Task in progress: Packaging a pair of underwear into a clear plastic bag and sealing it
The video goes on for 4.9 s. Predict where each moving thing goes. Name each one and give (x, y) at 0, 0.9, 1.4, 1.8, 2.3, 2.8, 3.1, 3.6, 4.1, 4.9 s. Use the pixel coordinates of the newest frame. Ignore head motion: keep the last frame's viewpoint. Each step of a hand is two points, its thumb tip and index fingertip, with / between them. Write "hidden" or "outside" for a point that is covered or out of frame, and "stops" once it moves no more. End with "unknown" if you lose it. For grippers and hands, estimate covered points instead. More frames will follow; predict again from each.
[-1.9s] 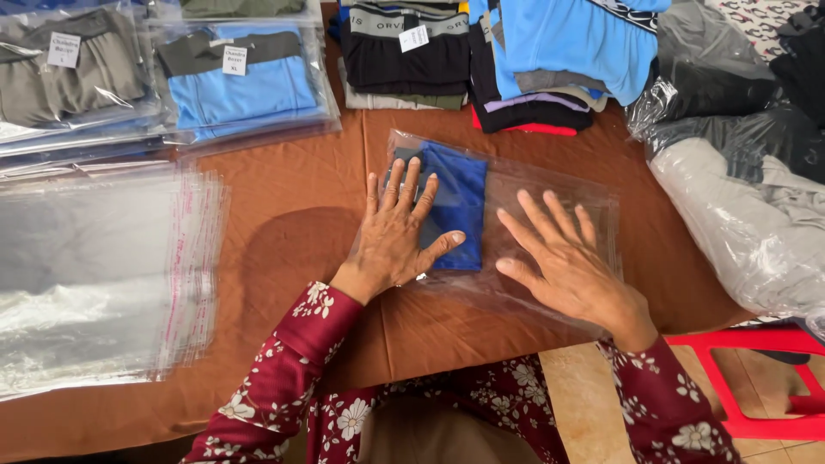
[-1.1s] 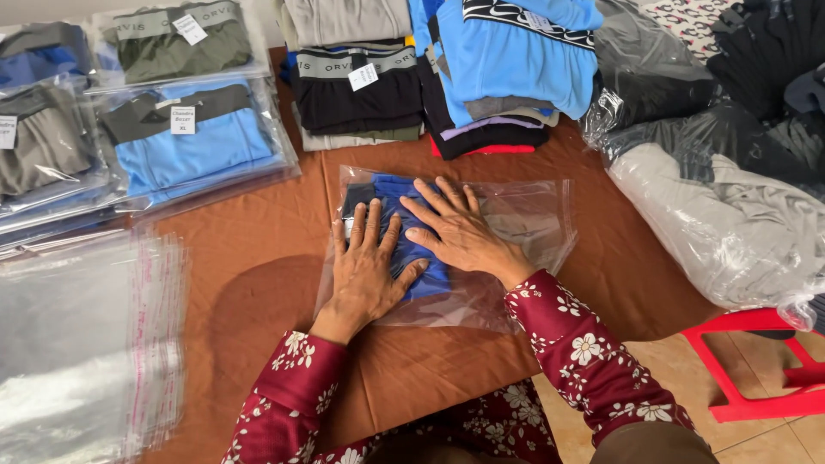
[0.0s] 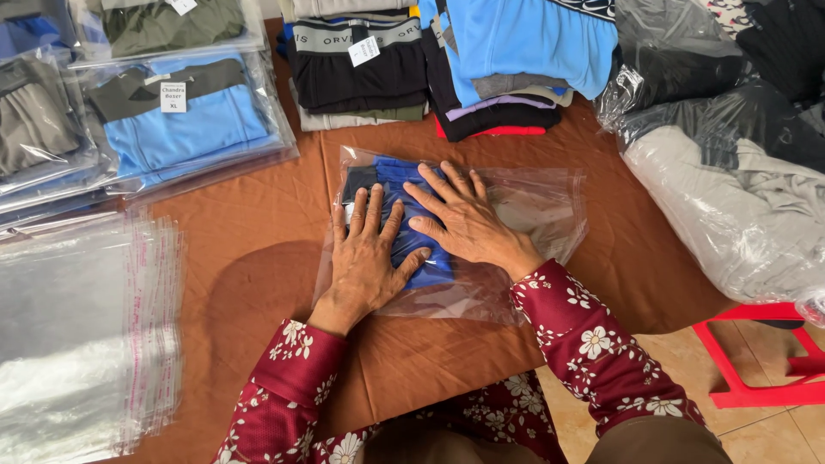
left hand: (431, 252)/(400, 206) (430, 253)/(400, 206) (431, 252)/(401, 206) (431, 253)/(400, 206) (432, 253)/(401, 206) (431, 253)/(401, 206) (431, 252)/(400, 205) (355, 178)/(344, 160) (351, 145)/(349, 153) (337, 161)/(329, 190)
right hand: (413, 223)/(407, 189) (413, 225)/(407, 189) (413, 225)/(407, 189) (413, 224)/(406, 189) (414, 226)/(408, 190) (415, 225)/(408, 189) (414, 224)/(408, 188) (416, 221)/(410, 186) (416, 222)/(408, 186) (431, 350)/(419, 302)

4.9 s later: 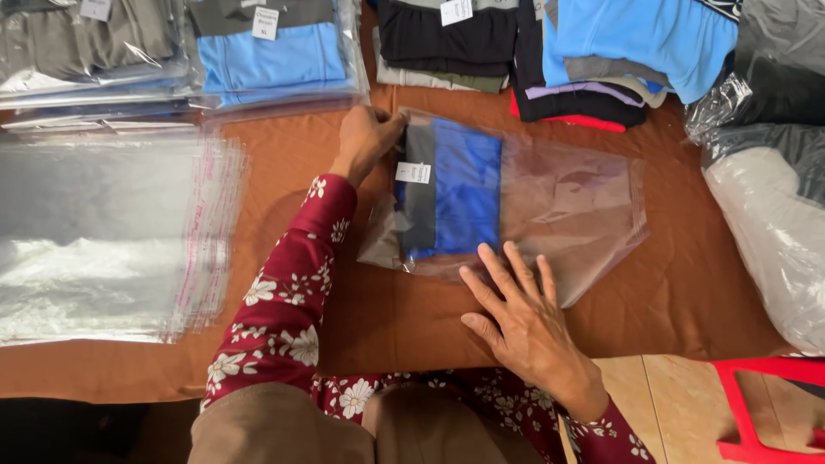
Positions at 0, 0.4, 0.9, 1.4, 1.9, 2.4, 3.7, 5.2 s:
clear plastic bag with blue underwear: (474, 196) (465, 190) (467, 191) (462, 195) (463, 198) (457, 222) (453, 218) (449, 213)
left hand: (406, 114)/(392, 142) (379, 107)/(380, 123) (375, 111)/(374, 125) (469, 242)/(450, 175) (474, 292)/(470, 220) (402, 292)/(413, 229) (372, 242)/(360, 245) (370, 245)/(374, 240)
right hand: (467, 317)/(464, 268) (576, 300)/(595, 274) (495, 323)/(499, 276) (491, 325)/(498, 274) (545, 331)/(558, 285) (512, 371)/(514, 326) (541, 230)/(540, 234) (530, 237)/(525, 236)

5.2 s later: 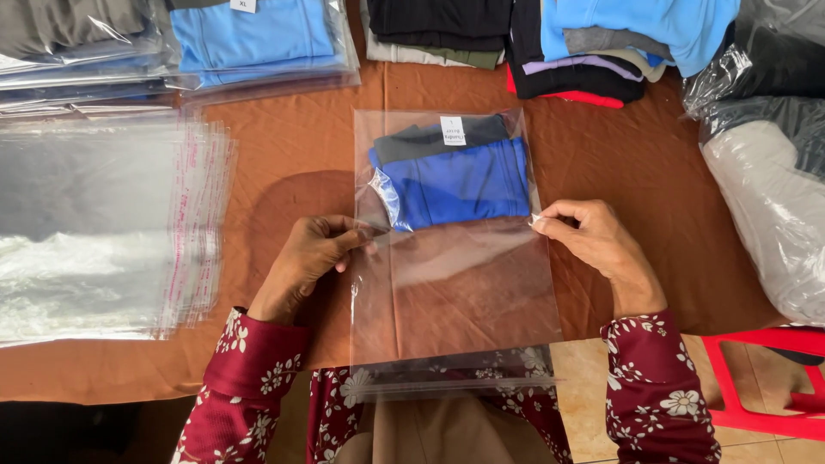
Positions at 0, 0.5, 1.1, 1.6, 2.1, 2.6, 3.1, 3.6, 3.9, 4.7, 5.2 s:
left hand: (372, 236)/(375, 231) (370, 233)/(371, 230) (371, 242)/(369, 225) (362, 226)/(368, 222) (358, 219)/(360, 220) (357, 237)/(358, 230) (354, 237)/(359, 230) (352, 236)/(357, 229) (356, 234)/(358, 228) (359, 240)/(360, 231) (363, 216)/(359, 208)
right hand: (536, 224)/(532, 223) (520, 204)/(525, 187) (383, 212)/(392, 201) (539, 194)/(549, 206) (539, 210)/(539, 220) (531, 231)/(529, 231) (532, 225)/(530, 228) (535, 225)/(531, 230) (538, 221)/(533, 226) (535, 232)/(532, 226) (547, 214)/(546, 208)

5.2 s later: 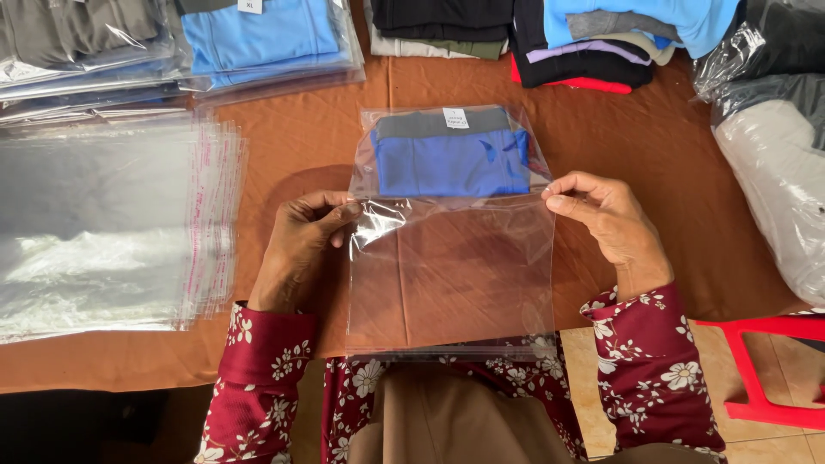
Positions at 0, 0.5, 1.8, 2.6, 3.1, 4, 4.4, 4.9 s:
clear plastic bag with blue underwear: (451, 175) (464, 172) (445, 224) (443, 221) (439, 223) (425, 207) stops
left hand: (364, 208)/(361, 200) (354, 194)/(355, 190) (356, 276)/(355, 282) (441, 229)/(409, 177) (452, 233)/(410, 167) (538, 247)/(520, 208) (535, 238)/(519, 208) (531, 235)/(516, 205)
right hand: (548, 201)/(547, 195) (578, 182)/(577, 179) (543, 278)/(540, 268) (465, 205)/(463, 160) (460, 209)/(457, 154) (393, 261)/(367, 200) (391, 260)/(368, 198) (396, 261)/(375, 198)

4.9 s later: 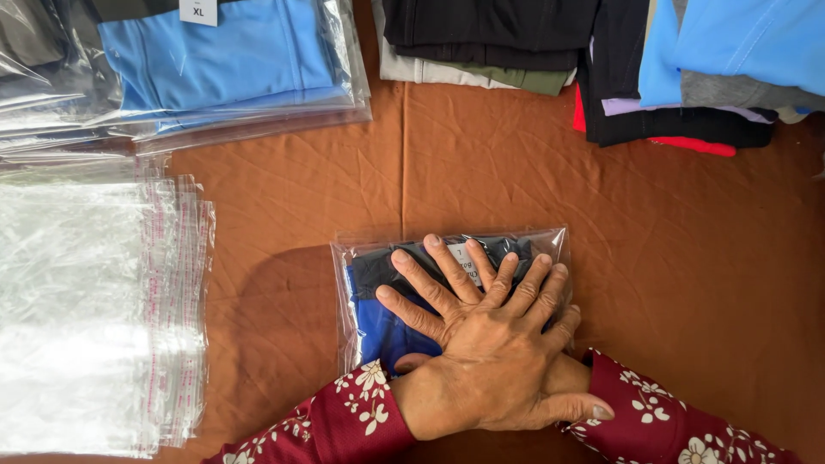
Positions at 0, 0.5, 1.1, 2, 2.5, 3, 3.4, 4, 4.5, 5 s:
clear plastic bag with blue underwear: (454, 307) (456, 310) (457, 308) (453, 317) (467, 348) (466, 316) (468, 314) (471, 312) (465, 290) (477, 295)
left hand: (604, 417)/(575, 310) (604, 418)/(576, 310) (601, 416)/(580, 305) (601, 439)/(581, 318) (416, 296)/(401, 239) (368, 255)/(364, 233) (370, 252)/(367, 245) (357, 238)/(353, 222) (342, 214)/(328, 187) (474, 320)/(438, 229)
right hand: (409, 358)/(387, 283) (403, 380)/(385, 297) (403, 388)/(380, 302) (458, 350)/(392, 285) (526, 264)/(517, 245) (579, 247)/(578, 229) (574, 233)/(567, 218) (578, 241)/(572, 214) (586, 205)/(597, 165) (472, 311)/(471, 239)

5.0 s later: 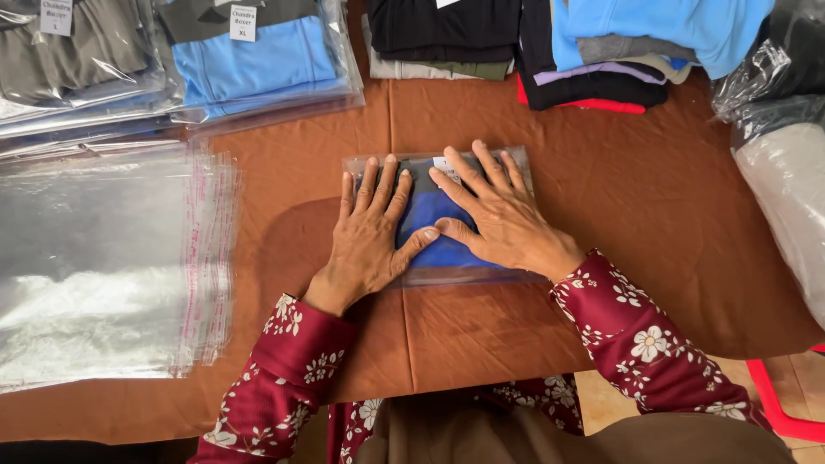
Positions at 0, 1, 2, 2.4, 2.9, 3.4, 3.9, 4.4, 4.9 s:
left hand: (439, 232)/(407, 172) (440, 235)/(409, 177) (403, 213)/(369, 162) stops

